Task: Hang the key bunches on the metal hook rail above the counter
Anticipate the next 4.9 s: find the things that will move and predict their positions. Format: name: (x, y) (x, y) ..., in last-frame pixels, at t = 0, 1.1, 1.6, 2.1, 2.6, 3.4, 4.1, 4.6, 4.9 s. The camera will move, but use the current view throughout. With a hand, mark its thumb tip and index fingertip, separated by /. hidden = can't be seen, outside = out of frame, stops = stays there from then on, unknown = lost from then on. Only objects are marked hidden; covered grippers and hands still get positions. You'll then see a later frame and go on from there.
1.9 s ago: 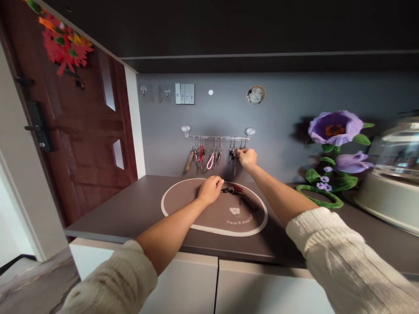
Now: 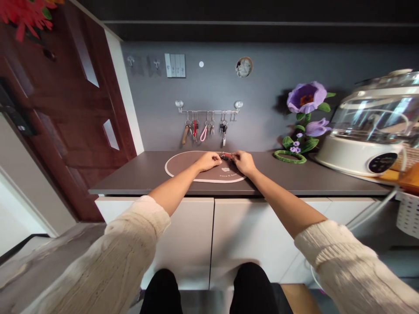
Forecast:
key bunch with dark brown strap: (227, 157) (223, 158) (225, 159) (227, 155) (222, 155) (223, 155) (235, 136) (233, 127) (233, 129)
left hand: (222, 162)/(221, 163) (217, 161)/(219, 157) (220, 162)/(224, 159) (222, 157)/(222, 158) (216, 152)/(216, 153) (221, 153)/(220, 154) (218, 151)/(218, 154) stops
right hand: (234, 157)/(231, 156) (228, 156)/(228, 158) (226, 153)/(225, 155) (229, 150)/(230, 152) (230, 157)/(230, 157) (224, 154)/(225, 156) (237, 129)/(238, 131) (236, 119)/(235, 121) (236, 122)/(235, 124)

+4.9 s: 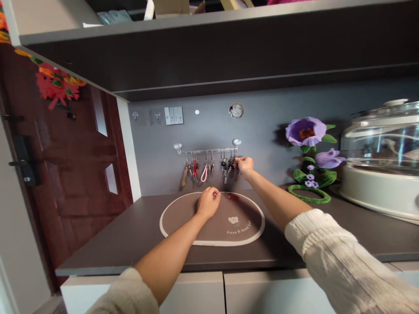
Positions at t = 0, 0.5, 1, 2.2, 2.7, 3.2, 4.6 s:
keys with small red tag: (231, 196) (231, 196) (231, 196) (222, 194) (222, 192) (221, 195) (238, 171)
right hand: (235, 158)/(235, 161) (237, 166)/(236, 165) (231, 191)/(232, 191) (223, 194)/(224, 193) (224, 185)/(222, 186) (224, 192)/(222, 193) (237, 166)/(238, 169)

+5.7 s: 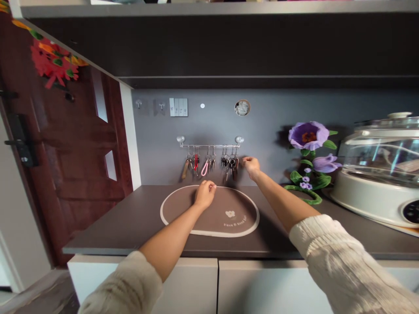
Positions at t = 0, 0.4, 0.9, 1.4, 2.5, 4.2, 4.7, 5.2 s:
key bunch with pink loop strap: (205, 167) (205, 167) (205, 167) (205, 167) (205, 167) (205, 168) (212, 154) (205, 166)
key bunch with red strap: (195, 163) (195, 163) (195, 163) (195, 163) (194, 159) (189, 204) stops
key bunch with tan strap: (187, 167) (187, 167) (187, 167) (187, 167) (190, 161) (196, 199) stops
small silver key bunch: (213, 161) (213, 161) (213, 161) (213, 161) (213, 161) (213, 162) (218, 155) (209, 167)
black-headed key bunch: (225, 162) (225, 162) (225, 162) (225, 162) (228, 159) (216, 197) stops
key bunch with dark brown strap: (233, 166) (233, 166) (233, 166) (233, 166) (233, 160) (226, 201) stops
keys with small red tag: (241, 162) (236, 162) (236, 162) (236, 162) (238, 159) (216, 191) stops
left hand: (214, 186)/(215, 188) (213, 189)/(204, 169) (201, 206)/(192, 175) (195, 183)/(183, 166) (198, 161)/(193, 159) (191, 182)/(189, 190) stops
right hand: (244, 161)/(242, 160) (229, 182)/(239, 164) (224, 203)/(233, 176) (230, 181)/(240, 167) (227, 162)/(240, 154) (204, 164)/(218, 160) (212, 156)/(215, 156) (204, 170)/(206, 167)

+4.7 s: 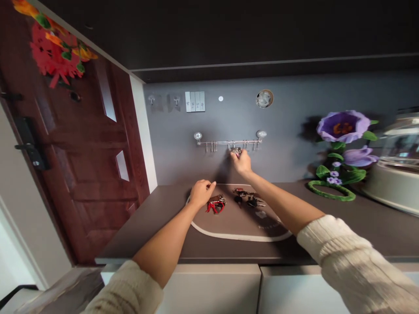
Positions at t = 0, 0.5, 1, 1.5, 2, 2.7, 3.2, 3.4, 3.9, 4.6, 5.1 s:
key bunch with pink loop strap: (234, 152) (227, 165) (230, 205) (230, 205) (230, 205) (230, 205) (230, 205) (230, 205) (226, 202) (217, 203) (217, 201)
small silver key bunch: (238, 152) (231, 166) hidden hidden hidden hidden hidden hidden hidden hidden hidden
left hand: (215, 182)/(212, 189) (212, 182)/(211, 188) (211, 185)/(208, 179) (213, 165)/(209, 188) (203, 178)/(204, 201) (213, 184)/(215, 185) (215, 192)/(216, 195) (215, 194)/(216, 196) (213, 189)/(214, 191) (215, 183)/(215, 185) (217, 183)/(218, 185)
right hand: (232, 153)/(235, 153) (225, 169)/(227, 165) (241, 186)/(240, 180) (263, 165)/(270, 189) (263, 176)/(267, 199) (233, 179)/(232, 179) (232, 186)/(229, 185) (231, 187)/(228, 185) (231, 187)/(227, 185) (224, 189)/(221, 191) (225, 187)/(224, 189)

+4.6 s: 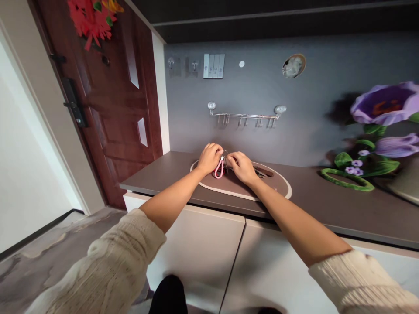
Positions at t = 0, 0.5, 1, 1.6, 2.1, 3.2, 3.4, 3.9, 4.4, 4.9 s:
key bunch with pink loop strap: (220, 167) (220, 165) (225, 166) (226, 158) (219, 134) (215, 136) stops
left hand: (222, 150)/(222, 153) (224, 150)/(224, 153) (226, 152)/(225, 156) (212, 143)/(213, 149) (204, 142)/(207, 146) (202, 142)/(205, 146) (207, 146)/(209, 148) (214, 162)/(216, 163) unknown
right hand: (229, 156)/(226, 159) (230, 155)/(229, 158) (230, 154)/(231, 156) (233, 146)/(234, 149) (226, 125)/(225, 128) (223, 128)/(221, 129) (228, 133)/(226, 132) (231, 162)/(228, 160) (229, 164)/(226, 163) (229, 164)/(225, 163)

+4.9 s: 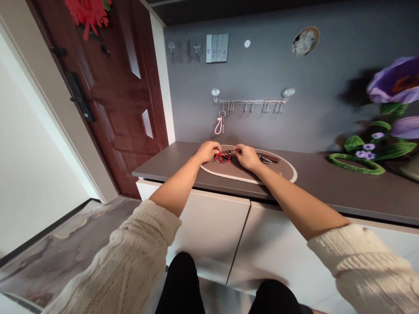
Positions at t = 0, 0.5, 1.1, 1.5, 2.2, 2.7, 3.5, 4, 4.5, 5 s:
key bunch with red strap: (223, 157) (225, 155) (226, 155) (228, 155) (235, 148) (241, 133) (230, 117) (228, 119) stops
left hand: (218, 152)/(221, 153) (223, 147)/(225, 144) (227, 146)/(226, 140) (228, 146)/(227, 141) (222, 146)/(221, 149) (223, 145)/(223, 148) (221, 142)/(221, 146) (220, 142)/(221, 146) (221, 143)/(222, 146) (224, 148)/(225, 150)
right hand: (234, 152)/(231, 151) (234, 150)/(231, 147) (228, 149)/(228, 151) (229, 147)/(230, 149) (238, 138)/(238, 142) (241, 123)/(242, 127) (232, 109)/(232, 112) (229, 110)/(228, 115) unknown

